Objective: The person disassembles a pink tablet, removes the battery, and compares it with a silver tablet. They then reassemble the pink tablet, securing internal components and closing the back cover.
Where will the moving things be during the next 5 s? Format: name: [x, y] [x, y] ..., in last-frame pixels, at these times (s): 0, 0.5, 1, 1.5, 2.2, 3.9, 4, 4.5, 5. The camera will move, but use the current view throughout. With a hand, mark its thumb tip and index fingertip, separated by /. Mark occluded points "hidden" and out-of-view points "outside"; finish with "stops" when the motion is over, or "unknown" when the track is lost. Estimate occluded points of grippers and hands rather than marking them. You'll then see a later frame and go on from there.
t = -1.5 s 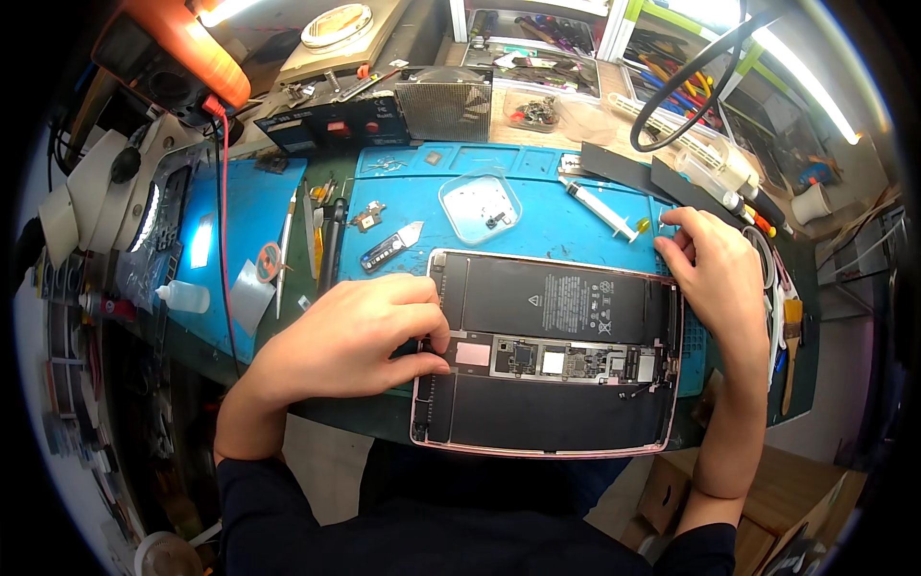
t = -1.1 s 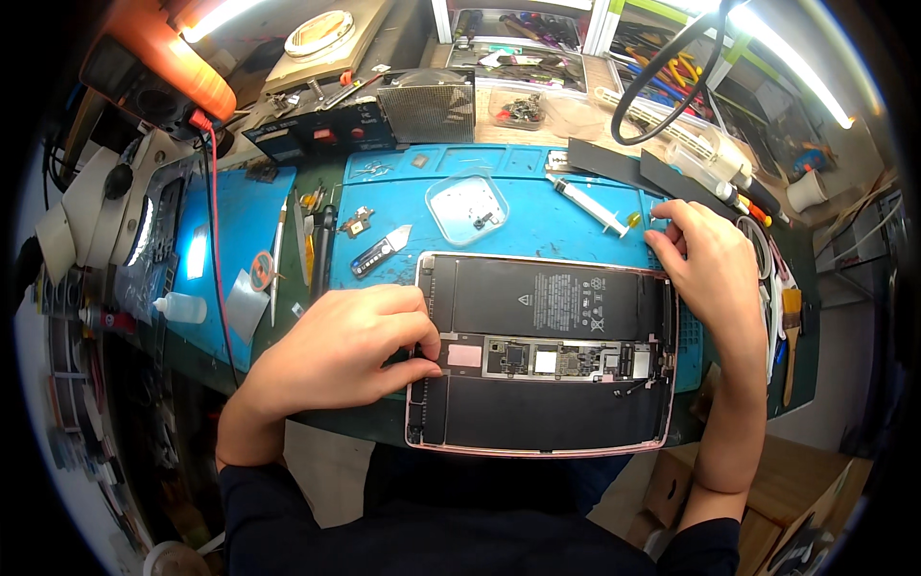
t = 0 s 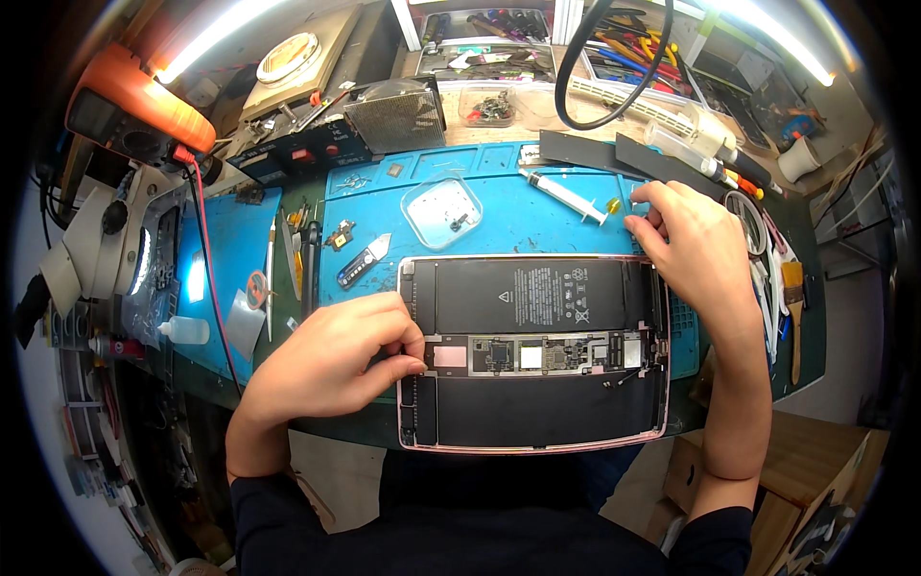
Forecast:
small black tablet component: hidden hidden [453, 321] [463, 307] [439, 207] [450, 206] stops
precision screwdriver: hidden hidden [657, 255] [657, 255] [657, 255] [680, 211] [679, 210] [676, 237] [682, 277]
left hand: [412, 369]/[409, 358] [420, 311]/[418, 310] [447, 310]/[454, 299] [457, 325]/[459, 310] [383, 244]/[371, 217] [376, 244]/[378, 216] [374, 243]/[377, 216] [413, 282]/[399, 258] [391, 302]/[388, 243]
right hand: [635, 222]/[645, 205] [567, 267]/[558, 251] [476, 323]/[463, 290] [488, 317]/[480, 290] [459, 200]/[462, 186] [689, 179]/[687, 155] [687, 178]/[686, 153] [674, 250]/[685, 228] [651, 418]/[657, 358]

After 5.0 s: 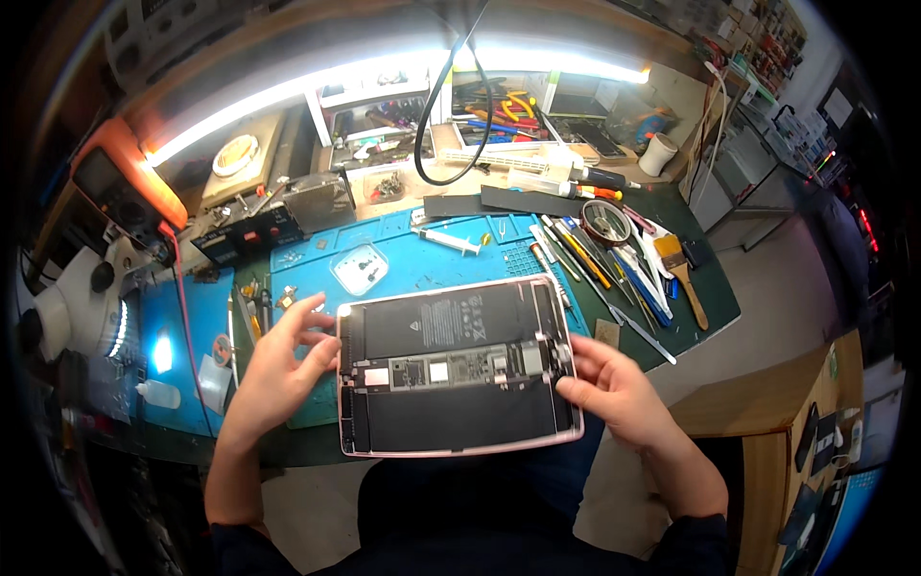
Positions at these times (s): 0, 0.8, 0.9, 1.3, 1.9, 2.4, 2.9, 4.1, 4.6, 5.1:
pink tablet housing: [458, 369] [460, 371] [462, 373] [450, 369] [474, 372] [462, 363] [458, 359] [487, 338] [435, 278] [431, 279]
left hand: [331, 343]/[323, 302] [441, 217]/[479, 247] [443, 215]/[483, 246] [441, 216]/[483, 247] [423, 213]/[425, 241] [406, 215]/[447, 264] [431, 231]/[455, 262] [292, 261]/[336, 268] [283, 230]/[287, 229] [303, 219]/[314, 224]
right hand: [560, 385]/[554, 344] [456, 525]/[495, 494] [461, 523]/[501, 491] [453, 523]/[491, 489] [583, 426]/[559, 383] [513, 491]/[496, 531] [502, 495]/[512, 570] [604, 397]/[611, 426] [554, 334]/[556, 394] [530, 348]/[532, 307]

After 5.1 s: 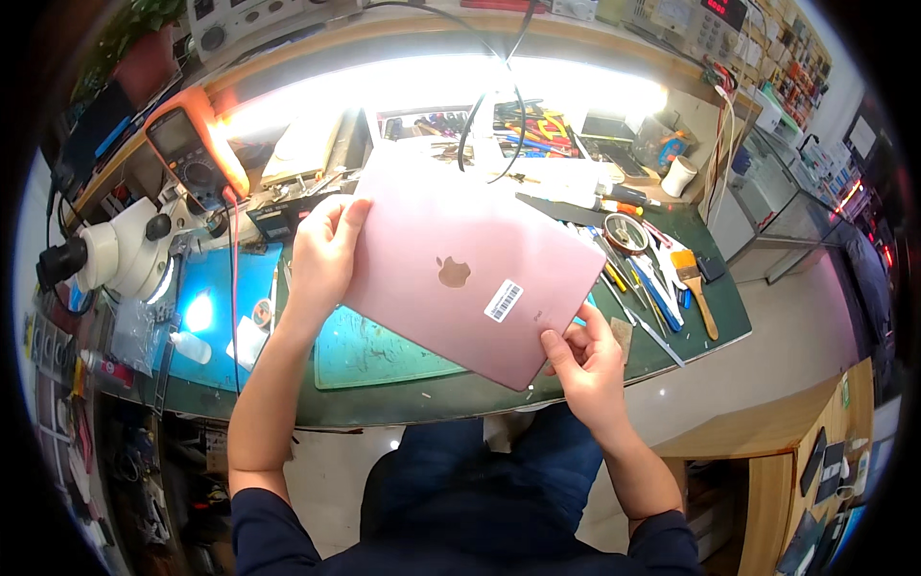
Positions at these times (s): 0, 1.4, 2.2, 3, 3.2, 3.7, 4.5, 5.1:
pink tablet housing: [468, 266] [480, 309] [472, 300] [469, 297] [426, 295] [439, 278] [456, 306] [471, 332]
silver tablet housing: hidden hidden hidden hidden [836, 467] [836, 467] [831, 445] hidden
gray anti-static bag: hidden hidden hidden hidden [831, 497] [803, 536] stops
left hand: [362, 200]/[369, 208] [393, 293]/[407, 295] [397, 290]/[404, 287] [347, 261]/[382, 284] [329, 271]/[345, 270] [384, 245]/[377, 245] unknown
right hand: [551, 332]/[556, 299] [591, 322]/[579, 306] [530, 364]/[557, 315] [424, 446]/[424, 390] [566, 454]/[570, 438] [780, 553]/[797, 563] [823, 465]/[820, 480] [814, 411]/[815, 421]

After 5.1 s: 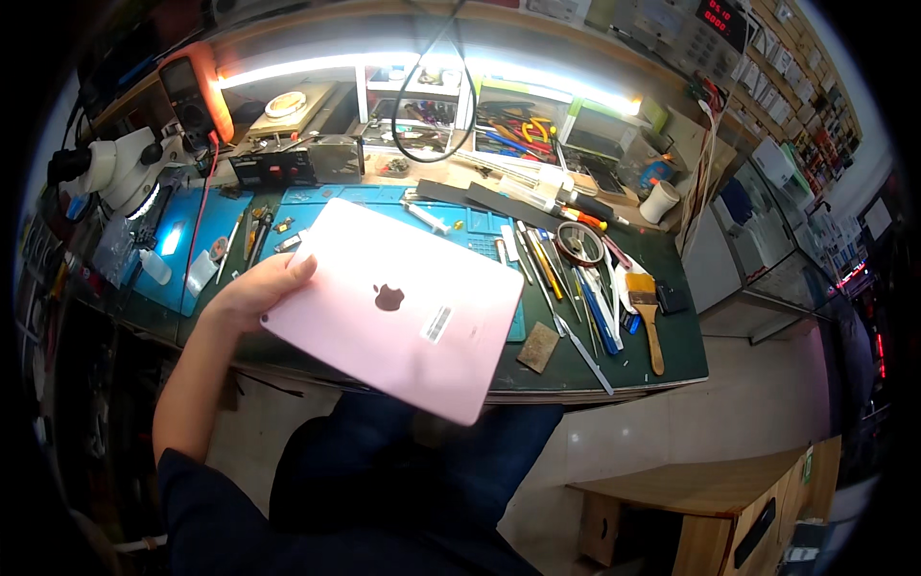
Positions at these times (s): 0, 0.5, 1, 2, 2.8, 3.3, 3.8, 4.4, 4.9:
pink tablet housing: [394, 305] [382, 343] [372, 344] [360, 351] [369, 343] [372, 345] [362, 349] [365, 348] [370, 341]
silver tablet housing: hidden hidden [561, 348] [580, 338] [561, 311] [561, 308] [569, 314] [563, 308] [561, 312]
left hand: [313, 255]/[332, 275] [314, 298]/[327, 310] [286, 310]/[304, 313] [251, 297]/[290, 294] [268, 309]/[303, 293] [275, 318]/[305, 295] [270, 312]/[299, 296] [267, 311]/[299, 299] [260, 286]/[309, 298]
right hand: [769, 481]/[769, 492] [746, 428]/[727, 436] [552, 365]/[492, 409] [563, 335]/[517, 345] [574, 323]/[512, 346] [570, 327]/[510, 351] [562, 333]/[500, 351] [562, 331]/[508, 355] [583, 325]/[527, 352]

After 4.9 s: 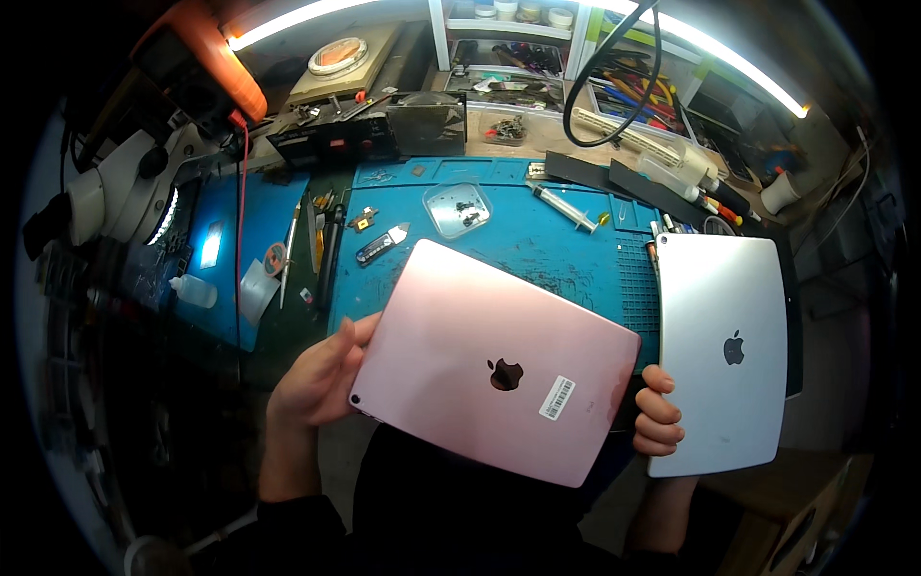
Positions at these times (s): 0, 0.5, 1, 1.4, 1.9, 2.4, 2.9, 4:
left hand: [344, 314]/[408, 310] [346, 309]/[412, 310] [334, 310]/[401, 309] [329, 307]/[395, 307] [331, 306]/[396, 308] [330, 309]/[396, 310] [337, 296]/[421, 307] [352, 285]/[439, 305]
right hand: [725, 351]/[678, 387] [727, 351]/[679, 387] [715, 356]/[668, 396] [710, 353]/[659, 396] [708, 353]/[653, 394] [705, 350]/[651, 390] [727, 351]/[677, 384] [733, 345]/[682, 371]

